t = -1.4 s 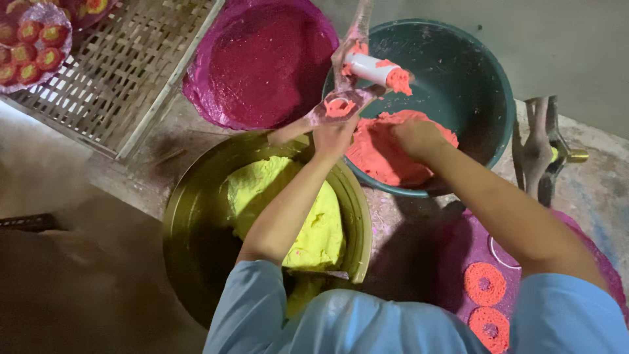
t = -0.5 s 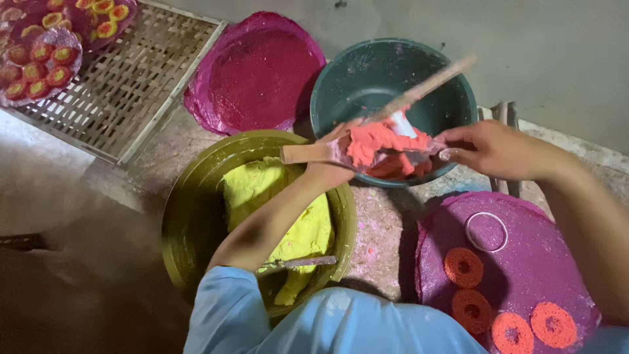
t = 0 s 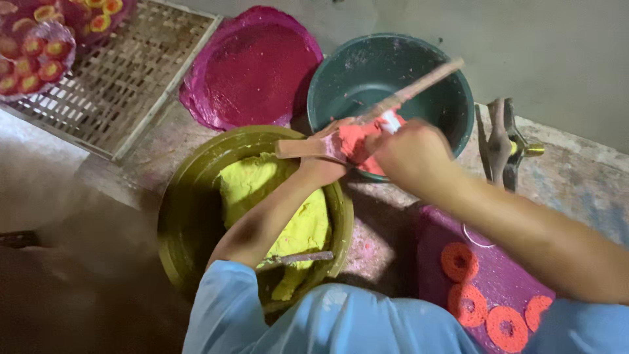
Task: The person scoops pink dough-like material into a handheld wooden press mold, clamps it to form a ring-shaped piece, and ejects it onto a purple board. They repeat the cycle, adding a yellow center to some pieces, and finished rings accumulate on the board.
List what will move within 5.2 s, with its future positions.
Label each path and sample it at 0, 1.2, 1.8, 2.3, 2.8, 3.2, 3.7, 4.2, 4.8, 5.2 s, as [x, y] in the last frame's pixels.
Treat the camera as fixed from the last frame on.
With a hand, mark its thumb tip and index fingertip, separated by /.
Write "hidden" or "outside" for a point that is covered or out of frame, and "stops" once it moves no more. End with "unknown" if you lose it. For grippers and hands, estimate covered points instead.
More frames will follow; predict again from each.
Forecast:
wooden dough press with white plunger: [354, 136] [343, 125] [337, 156] [349, 140] [323, 103] [385, 147] [452, 343] [519, 333] outside outside
thin flat dough spatula: hidden [382, 174] [380, 175] [387, 160] [358, 155] [368, 155] [381, 155] [381, 155] [381, 155] hidden
white guide ring: [482, 230] [482, 230] [482, 230] [482, 230] [482, 230] [482, 230] [482, 230] [482, 230] [482, 230] [458, 289]
round purple mesh board: [501, 275] [501, 275] [501, 275] [501, 275] [501, 275] [501, 275] [501, 275] [501, 275] [497, 294] [502, 292]
left hand: [355, 156]/[357, 137] [342, 148]/[332, 115] [348, 175]/[346, 150] [358, 161]/[352, 131] [330, 128]/[319, 107] [368, 192]/[383, 182] [432, 353]/[427, 323] [487, 327]/[508, 325] [439, 259]/[430, 240] [445, 333]/[457, 308]
right hand: [391, 152]/[390, 149] [408, 188]/[399, 179] [440, 195]/[428, 181] [425, 187]/[417, 173] [387, 181]/[380, 168] [458, 132]/[464, 88] outside outside/[531, 336] outside outside

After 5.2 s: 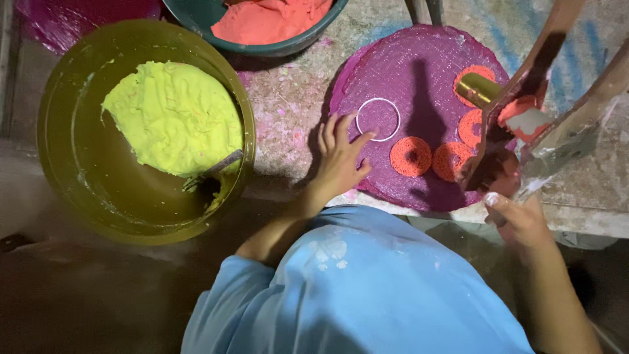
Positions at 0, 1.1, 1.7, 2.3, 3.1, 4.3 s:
wooden dough press with white plunger: [526, 123] [417, 99] [408, 99] [400, 102] [555, 120] [428, 119]
white guide ring: [377, 119] [365, 108] [365, 108] [365, 108] [395, 89] [381, 106]
left hand: [368, 162]/[372, 134] [332, 41]/[345, 17] [323, 43]/[343, 36] [323, 42]/[345, 39] [385, 123]/[392, 60] [350, 39]/[386, 33]
right hand: [487, 201]/[484, 157] [472, 117]/[457, 143] [447, 118]/[451, 152] [436, 121]/[439, 155] [604, 159]/[524, 147] [474, 134]/[442, 162]

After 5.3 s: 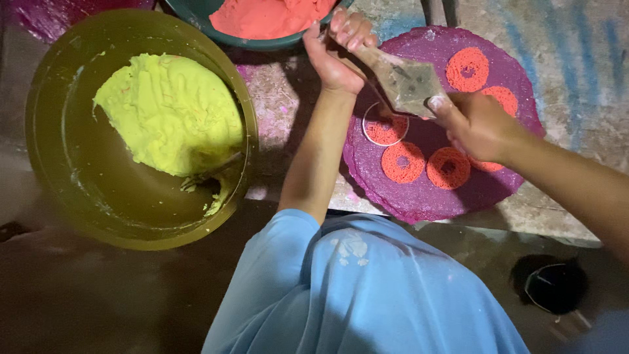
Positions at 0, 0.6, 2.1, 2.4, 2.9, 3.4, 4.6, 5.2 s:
wooden dough press with white plunger: [408, 87] [417, 78] [561, 149] [430, 277] [208, 124] outside outside [219, 5]
thin flat dough spatula: hidden hidden outside outside outside outside outside [253, 1]
white guide ring: [385, 124] [385, 124] [457, 126] [454, 112] stops
left hand: [312, 22]/[333, 33] [332, 17]/[354, 20] [470, 183]/[522, 116] [384, 271]/[418, 248] [150, 151]/[175, 128] outside outside [237, 19]/outside
right hand: [435, 100]/[443, 122] [451, 93]/[457, 109] [534, 226]/[527, 208] [473, 276]/[483, 212] [371, 147]/[373, 118] outside [282, 4]/outside [281, 13]/[274, 6]

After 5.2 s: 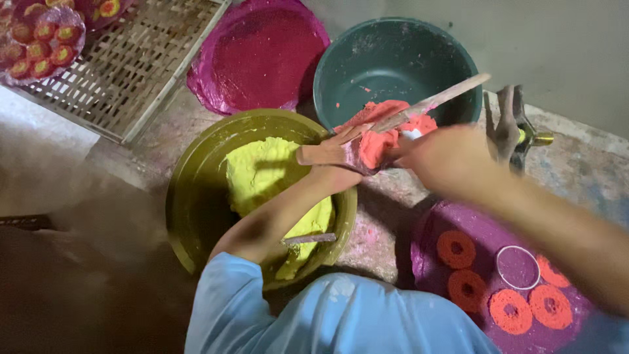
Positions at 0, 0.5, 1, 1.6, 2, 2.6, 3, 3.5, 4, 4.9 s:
wooden dough press with white plunger: [364, 143] [369, 150] [362, 130] [352, 109] [353, 104] [347, 105] [334, 114] [313, 85] [413, 217] [622, 342]
thin flat dough spatula: [398, 152] [390, 164] [417, 155] [375, 104] [394, 123] [409, 135] [418, 77] [396, 108] [389, 141] [389, 141]
left hand: [373, 154]/[375, 133] [364, 138]/[378, 122] [369, 150]/[373, 113] [349, 120]/[340, 97] [356, 118]/[355, 95] [356, 124]/[318, 79] [322, 157]/[335, 149] [321, 121]/[328, 121] [395, 231]/[398, 197] [549, 341]/outside
right hand: [415, 165]/[408, 157] [419, 178]/[410, 166] [463, 176]/[462, 162] [407, 148]/[398, 111] [414, 160]/[408, 138] [442, 147]/[428, 137] [468, 101]/[455, 75] [410, 118]/[400, 114] [506, 234]/[492, 162] outside

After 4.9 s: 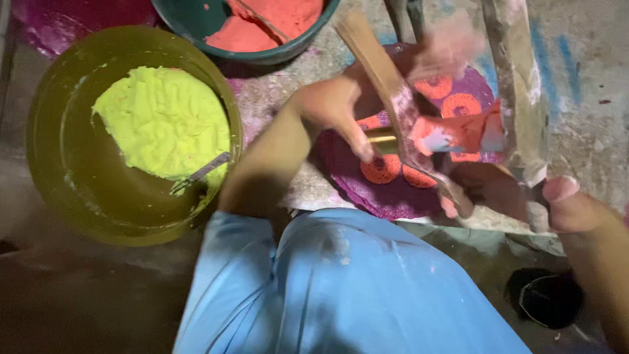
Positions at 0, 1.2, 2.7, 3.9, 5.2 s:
wooden dough press with white plunger: [457, 133] [457, 93] [559, 149] [424, 88] [411, 73]
white guide ring: [413, 117] [413, 117] [426, 122] [380, 104] [380, 104]
left hand: [362, 146]/[428, 53] [385, 27]/[401, 23] [420, 152]/[428, 94] [327, 12]/[354, 18] [339, 25]/[349, 26]
right hand: [548, 189]/[447, 183] [498, 110]/[471, 152] [606, 188]/[546, 175] [460, 97]/[449, 142] [444, 87]/[452, 111]

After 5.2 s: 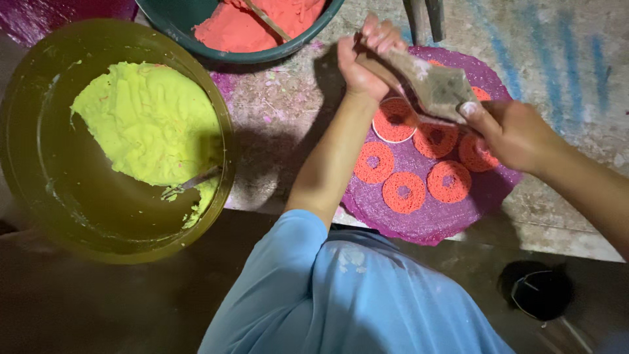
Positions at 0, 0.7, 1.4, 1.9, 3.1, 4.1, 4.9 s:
wooden dough press with white plunger: [432, 90] [568, 97] [560, 125] [558, 132] stops
gray wooden dough press with brass nozzle: [425, 15] [425, 15] [425, 15] outside [399, 163] [449, 203] [517, 204]
white guide ring: [395, 120] [396, 116] [288, 150] [286, 149] [290, 155] stops
left hand: [353, 30]/[365, 33] [398, 139]/[388, 77] [301, 167]/[272, 127] [297, 156]/[281, 120] [313, 65]/[333, 87] [370, 91]/[387, 116] [436, 88]/[447, 110]
right hand: [468, 107]/[473, 130] [595, 164]/[532, 149] [522, 95]/[574, 74] outside [430, 163]/[438, 187] [471, 203]/[469, 216] [520, 207]/[516, 216]

